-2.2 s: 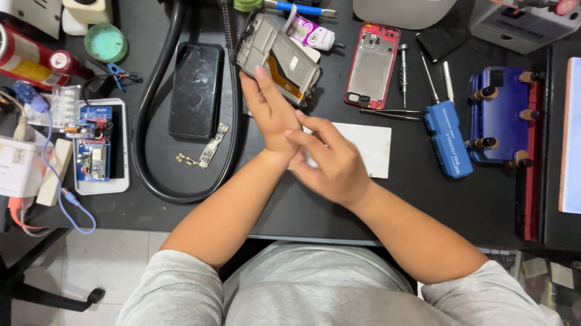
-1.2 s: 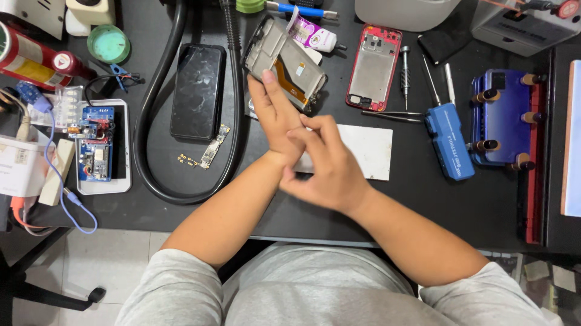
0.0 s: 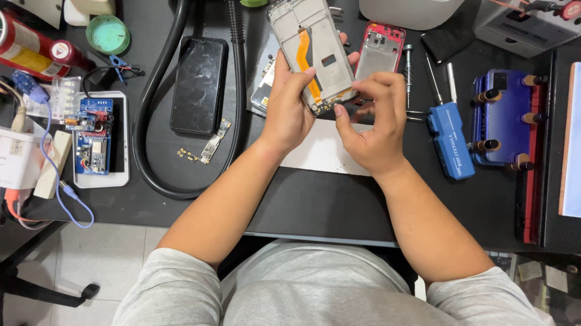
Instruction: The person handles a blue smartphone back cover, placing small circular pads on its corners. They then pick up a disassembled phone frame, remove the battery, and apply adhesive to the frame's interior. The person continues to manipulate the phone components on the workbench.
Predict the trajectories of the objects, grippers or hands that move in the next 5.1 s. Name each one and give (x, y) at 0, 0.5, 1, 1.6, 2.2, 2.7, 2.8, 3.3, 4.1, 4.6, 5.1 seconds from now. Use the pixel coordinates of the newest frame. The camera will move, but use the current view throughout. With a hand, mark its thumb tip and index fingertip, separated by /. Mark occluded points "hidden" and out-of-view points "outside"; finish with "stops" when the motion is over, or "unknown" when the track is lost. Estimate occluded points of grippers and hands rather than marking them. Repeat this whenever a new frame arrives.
grey phone frame with orange flex cable: (311, 53) (311, 52) (312, 53) (325, 43) (334, 42) (293, 63) (294, 63) (304, 66) (326, 80) (321, 79) (318, 79)
left hand: (311, 70)/(311, 27) (312, 69)/(310, 27) (312, 68)/(307, 28) (326, 68)/(317, 36) (338, 75)/(334, 57) (259, 50)/(315, 33) (253, 50)/(324, 40) (261, 47)/(332, 26) (297, 69)/(349, 73) (286, 60)/(344, 54) (285, 58)/(347, 47)
right hand: (338, 106)/(355, 84) (337, 105)/(342, 88) (338, 103)/(344, 86) (359, 93)/(366, 75) (363, 88)/(372, 77) (317, 124)/(320, 110) (315, 126)/(325, 107) (334, 135)/(371, 100) (312, 136)/(323, 105) (329, 130)/(341, 117) (333, 121)/(349, 113)

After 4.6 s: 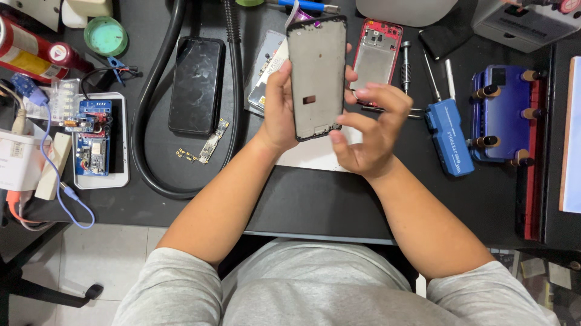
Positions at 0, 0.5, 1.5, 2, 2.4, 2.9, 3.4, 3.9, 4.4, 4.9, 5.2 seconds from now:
grey phone frame with orange flex cable: (318, 78) (315, 77) (333, 82) (329, 138) (339, 148) (333, 147) stops
phone display panel with silver back: (277, 69) (277, 69) (277, 69) (277, 69) (277, 69) (277, 69) (286, 74) (296, 57) (306, 58) (311, 36) (266, 76)
left hand: (283, 59)/(342, 52) (283, 57)/(344, 45) (353, 111)/(323, 54) (347, 164)/(348, 115) (351, 173)/(357, 122) (357, 164)/(352, 121) (301, 91)/(285, 52) (289, 78)/(286, 61) (282, 67)/(290, 57) (276, 47)/(276, 36) (262, 43)/(291, 34)
right hand: (328, 128)/(339, 115) (332, 120)/(348, 111) (389, 81)/(407, 65) (389, 75)/(398, 64) (360, 78)/(373, 68) (330, 48)/(340, 10) (364, 93)/(381, 69) (348, 96)/(363, 73) (343, 96)/(359, 72) (346, 93)/(364, 67) (341, 95)/(358, 69)

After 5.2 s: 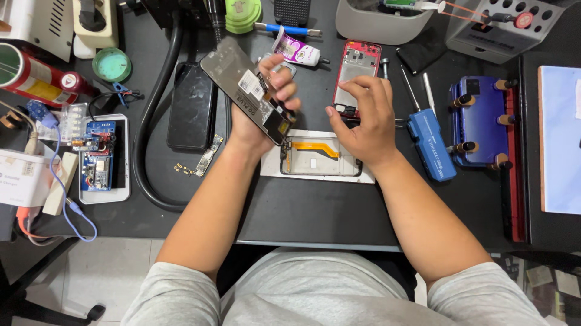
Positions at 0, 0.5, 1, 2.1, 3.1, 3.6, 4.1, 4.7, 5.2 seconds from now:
phone display panel with silver back: (248, 92) (265, 97) (272, 99) (270, 98) (271, 99) (277, 100) (281, 103) (288, 107) (293, 111)
left hand: (254, 65)/(280, 56) (218, 66)/(287, 76) (226, 67)/(298, 69) (222, 70)/(300, 68) (223, 68)/(308, 63) (229, 67)/(311, 65) (241, 66)/(309, 73) (281, 92)/(321, 82) (284, 95)/(324, 90)

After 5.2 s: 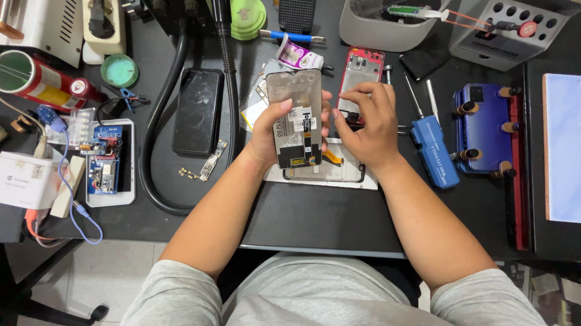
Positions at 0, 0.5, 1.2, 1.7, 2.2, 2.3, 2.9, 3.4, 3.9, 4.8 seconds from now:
phone display panel with silver back: (296, 119) (303, 123) (314, 129) (318, 137) (328, 96) (327, 96) (330, 104) (330, 104) (327, 104) (322, 98)
left hand: (287, 102)/(328, 96) (274, 79)/(336, 103) (300, 93)/(339, 111) (312, 97)/(341, 122) (308, 92)/(318, 89) (306, 92)/(317, 90) (304, 97)/(314, 98) (313, 104)/(318, 104) (316, 104)/(314, 110) (305, 93)/(307, 100)
right hand: (336, 111)/(343, 97) (341, 107)/(349, 94) (355, 106)/(351, 91) (361, 109)/(355, 127) (373, 97)/(361, 109) (381, 94)/(363, 110) (386, 107)/(362, 118) (378, 96)/(366, 110) (369, 96)/(370, 100) (375, 92)/(372, 97)

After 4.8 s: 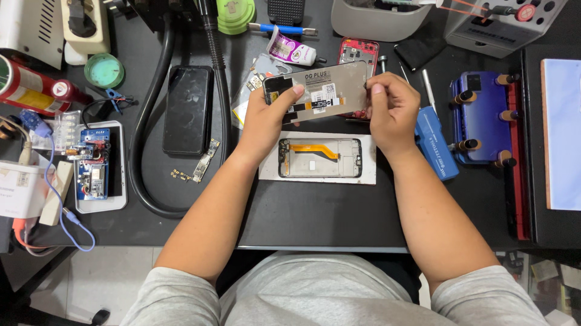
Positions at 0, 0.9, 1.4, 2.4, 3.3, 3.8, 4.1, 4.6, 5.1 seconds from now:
grey phone frame with orange flex cable: (320, 158) (320, 158) (320, 158) (320, 158) (320, 158) (320, 158) (320, 158) (328, 163) (289, 96)
phone display panel with silver back: (316, 92) (323, 96) (320, 89) (318, 95) (282, 96) stops
left hand: (298, 89)/(300, 95) (304, 92)/(308, 90) (296, 86)/(304, 84) (322, 122)/(303, 72) (291, 116)/(274, 86) (295, 114)/(274, 87) (319, 155)/(313, 118) (325, 183)/(329, 141) (278, 76)/(307, 67)
right hand: (370, 84)/(367, 90) (378, 88)/(381, 92) (393, 89)/(388, 107) (364, 90)/(366, 69) (334, 114)/(342, 111) (334, 113)/(344, 105) (333, 110)/(346, 100) (354, 87)/(370, 75) (361, 84)/(376, 72)

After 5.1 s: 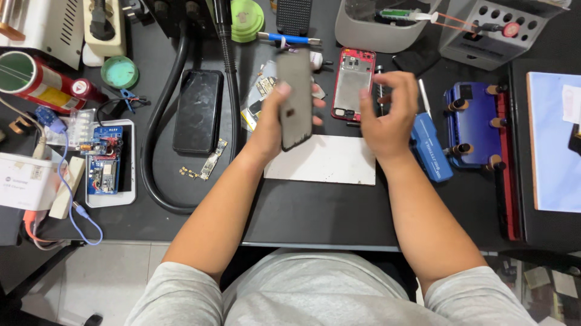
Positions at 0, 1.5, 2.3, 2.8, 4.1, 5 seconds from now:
grey phone frame with orange flex cable: (295, 100) (279, 91) (278, 93) (261, 88) (258, 87) (270, 88)
purple and white glue tube: (314, 60) (327, 134) (323, 133) (314, 134) (314, 134) (324, 138)
left hand: (284, 81)/(311, 74) (239, 72)/(303, 61) (231, 73)/(295, 70) (219, 71)/(266, 49) (214, 74)/(262, 51) (228, 70)/(288, 57)
right hand: (362, 91)/(376, 80) (323, 123)/(316, 106) (299, 147)/(310, 117) (360, 240)/(350, 225) (344, 107)/(347, 100) (320, 123)/(308, 115)

